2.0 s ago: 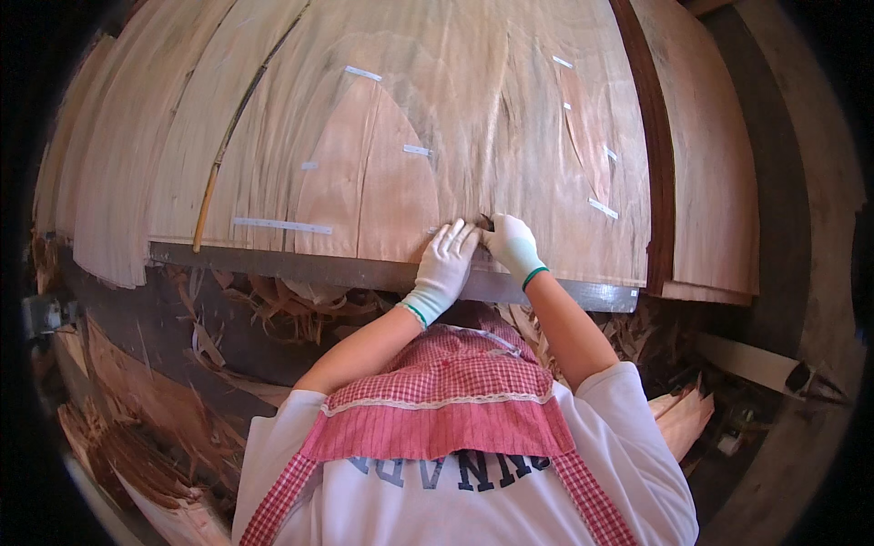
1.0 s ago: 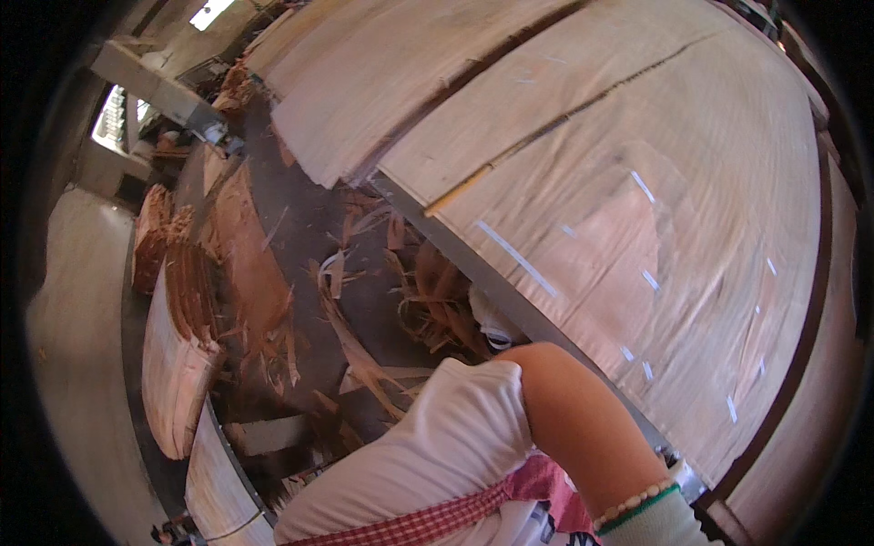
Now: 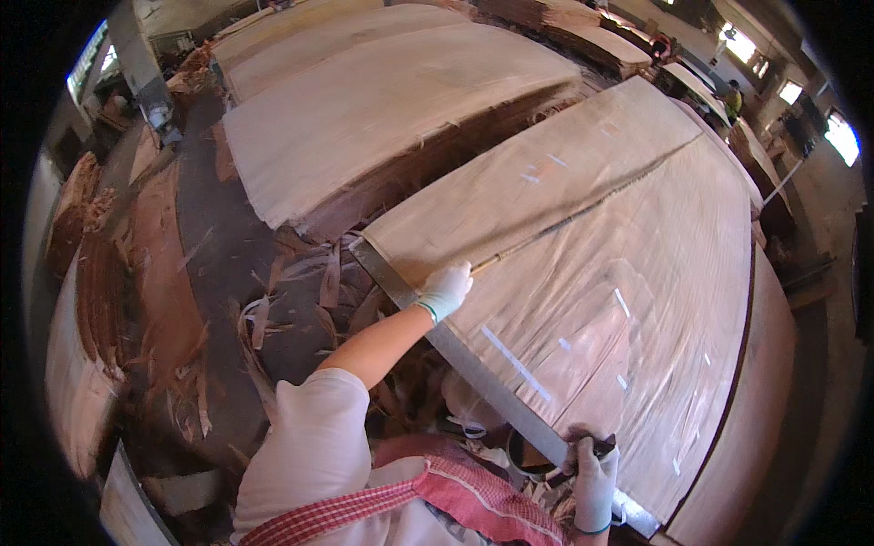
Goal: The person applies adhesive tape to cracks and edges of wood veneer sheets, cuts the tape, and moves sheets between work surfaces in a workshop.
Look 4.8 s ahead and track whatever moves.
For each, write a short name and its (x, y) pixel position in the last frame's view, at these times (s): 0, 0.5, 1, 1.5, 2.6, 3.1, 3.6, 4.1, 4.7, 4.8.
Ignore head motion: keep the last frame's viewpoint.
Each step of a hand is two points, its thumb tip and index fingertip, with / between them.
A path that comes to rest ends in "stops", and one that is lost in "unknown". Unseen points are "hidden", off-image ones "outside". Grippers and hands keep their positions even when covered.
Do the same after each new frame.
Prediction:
long bamboo stick: (580, 214) (527, 254) (527, 254) (460, 357) (625, 406) (720, 487) outside hidden outside outside
taped, patched veneer sheet: (615, 259) (558, 251) (555, 251) (625, 280) (714, 390) (736, 426) (751, 422) (761, 486) (751, 492) (752, 491)
dark cutting knife: (584, 457) (544, 397) (507, 341) (578, 406) hidden (698, 514) outside outside outside outside
left hand: (467, 280)/(462, 271) (407, 273)/(395, 269) (459, 263)/(454, 269) (453, 377)/(451, 386) (571, 472)/(565, 465) (631, 519)/(628, 507) (661, 540)/(657, 538) (649, 501)/(655, 490) (678, 496)/(676, 491) (679, 499)/(678, 494)
right hand: (586, 443)/(576, 441) outside (509, 276)/(501, 285) (585, 374)/(581, 376) (613, 408)/(606, 413) (728, 484)/(721, 485) (752, 537)/(746, 537) outside (735, 545)/outside outside

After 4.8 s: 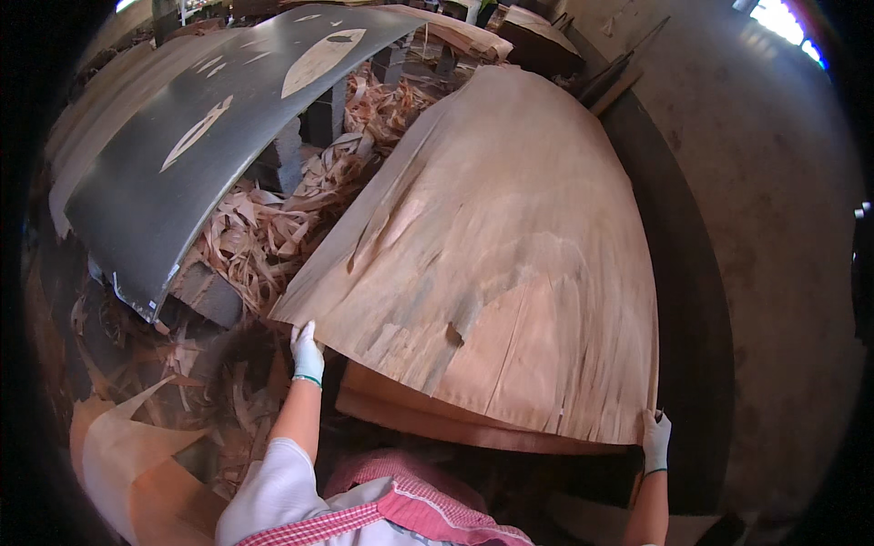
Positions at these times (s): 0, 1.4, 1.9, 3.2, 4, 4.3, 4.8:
long bamboo stick: (635, 489) (640, 453) (637, 456) (630, 440) (660, 328) (640, 313) (598, 333)
taped, patched veneer sheet: (498, 253) (501, 297) (494, 312) (518, 322) (541, 286) (527, 283) (511, 324)
dark cutting knife: (658, 415) hidden hidden hidden (649, 439) (631, 406) (578, 419)
left hand: (310, 320)/(307, 312) (407, 380)/(404, 380) (399, 392)/(400, 397) (486, 411)/(458, 389) (465, 407)/(449, 390) (461, 408)/(445, 396) (469, 404)/(444, 396)
right hand: (648, 408)/(643, 415) (643, 394)/(649, 395) (640, 405)/(648, 402) (626, 443)/(629, 447) (647, 437)/(648, 445) (630, 405)/(630, 413) (573, 418)/(569, 427)

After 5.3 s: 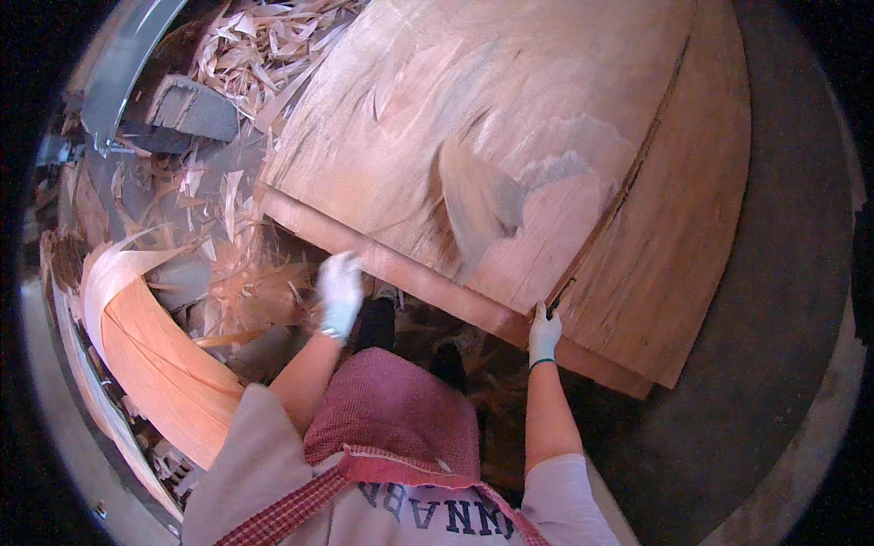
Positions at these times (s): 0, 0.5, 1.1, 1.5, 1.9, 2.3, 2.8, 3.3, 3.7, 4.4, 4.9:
long bamboo stick: (639, 164) (630, 173) (632, 181) (634, 185) (573, 158) (569, 148) (592, 192) (583, 172) (478, 47) hidden hidden
dark cutting knife: (554, 304) (553, 301) (546, 305) (547, 304) (490, 266) (497, 283) (496, 367) (488, 364) (422, 341) (291, 316) (198, 291)
grayish veneer scrap: (478, 202) (478, 202) (534, 219) (365, 347) hidden hidden hidden hidden hidden hidden hidden
narrow tan veneer offcut: hidden (390, 90) (390, 90) (390, 90) (390, 90) (390, 90) (383, 85) (254, 124) (295, 319) (304, 407) (202, 333)
left hand: (352, 269)/(351, 262) (420, 248)/(409, 223) (515, 219)/(514, 209) (342, 349)/(341, 348) (405, 264)/(410, 248) (430, 247)/(437, 230) (386, 122)/(369, 119) (265, 177)/(265, 181) (312, 313)/(304, 312) (254, 341)/(259, 347) (181, 311)/(184, 310)
right hand: (540, 301)/(542, 309) (537, 302)/(541, 309) (536, 303)/(541, 309) (535, 302)/(534, 309) (474, 264)/(481, 265) (484, 281)/(490, 280) (478, 360)/(493, 361) (469, 360)/(484, 360) (401, 341)/(410, 338) (253, 406)/(255, 377) (185, 299)/(197, 295)

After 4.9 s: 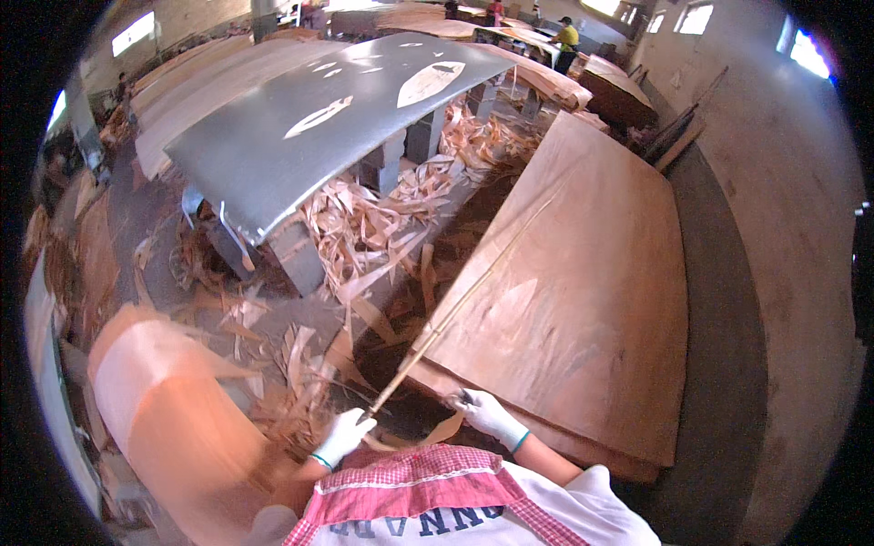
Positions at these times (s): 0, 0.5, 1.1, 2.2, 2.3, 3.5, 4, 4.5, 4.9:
long bamboo stick: (464, 298) (277, 148) (251, 105) (212, 97) (210, 102) (188, 110) (188, 110) (192, 105) (153, 115)
dark cutting knife: (462, 399) (295, 318) (262, 204) (220, 198) (219, 199) (134, 151) (125, 156) (192, 166) (206, 179)
narrow tan veneer offcut: (426, 435) (293, 339) (236, 264) (196, 217) (198, 215) (189, 150) hidden hidden hidden
left hand: (372, 422)/(362, 423) (259, 299)/(254, 301) (210, 244)/(205, 246) (198, 183)/(196, 189) (198, 178)/(197, 186) (177, 148)/(181, 143) (168, 152)/(168, 149) (199, 192)/(197, 201) (163, 205)/(159, 216)
right hand: (448, 403)/(444, 404) (282, 314)/(287, 323) (249, 196)/(250, 206) (212, 195)/(215, 202) (211, 195)/(213, 201) (133, 155)/(130, 152) (123, 159)/(120, 157) (192, 162)/(194, 166) (207, 167)/(205, 176)

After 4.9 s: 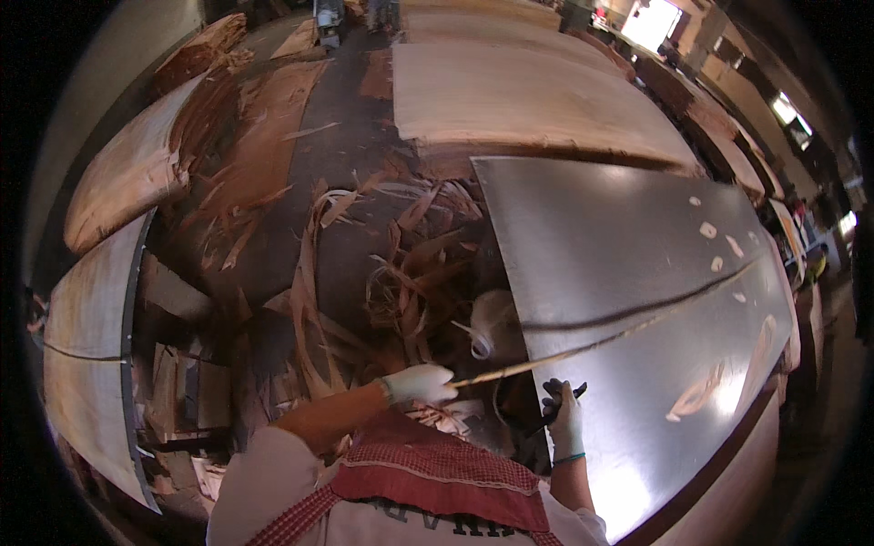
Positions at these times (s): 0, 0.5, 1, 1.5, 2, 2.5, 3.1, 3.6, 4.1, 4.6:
long bamboo stick: (621, 334) (470, 201) (409, 68) (384, 66) (363, 18) (401, 18) (382, 31) (395, 25) (390, 24) (384, 24)
plain veneer sheet: (526, 102) (526, 102) (526, 102) (526, 102) (526, 102) (453, 95) (461, 61) (446, 31) (464, 66) (446, 32)
dark cutting knife: (557, 407) (469, 315) (447, 155) (387, 130) (375, 100) (404, 139) (411, 65) (404, 41) outside (417, 51)
left hand: (458, 393)/(437, 391) (326, 305)/(323, 298) (332, 172)/(336, 166) (317, 56)/(323, 48) (314, 91)/(313, 95) (347, 63)/(345, 65) (387, 85)/(385, 87) (390, 71)/(387, 73) (400, 85)/(388, 92) (406, 45)/(400, 47)
right hand: (568, 382)/(552, 383) (494, 278)/(481, 283) (437, 149)/(448, 153) (393, 107)/(396, 116) (381, 89)/(379, 95) (402, 135)/(402, 142) (406, 64)/(409, 64) (401, 39)/(398, 42) outside (416, 46)/(422, 53)

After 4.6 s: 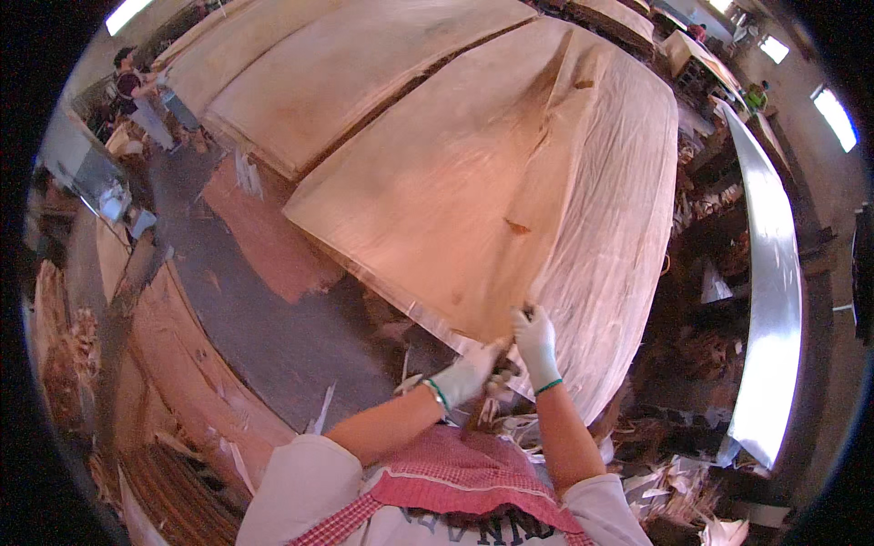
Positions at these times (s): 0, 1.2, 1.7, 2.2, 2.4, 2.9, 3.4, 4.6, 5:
long bamboo stick: (485, 399) hidden hidden hidden hidden hidden hidden (753, 469) (763, 465)
plain veneer sheet: (505, 191) (720, 350) (761, 351) (774, 367) (775, 368) (769, 368) (767, 378) (777, 388) (785, 383)
dark cutting knife: (524, 317) (755, 490) (786, 465) (791, 450) (791, 445) (777, 441) (764, 453) hidden (758, 476)
left hand: (503, 335)/(515, 362) (543, 399)/(540, 391) (627, 380)/(626, 377) (711, 395)/(709, 391) (723, 398)/(720, 392) (719, 412)/(713, 407) (707, 433)/(703, 429) (750, 437)/(753, 426) (745, 436)/(749, 424)
right hand: (514, 309)/(525, 306) (751, 487)/(749, 486) (783, 462)/(781, 461) (789, 448)/(787, 451) (789, 444)/(788, 445) (776, 440)/(776, 441) (763, 452)/(763, 453) (747, 481)/(749, 480) (757, 476)/(759, 476)

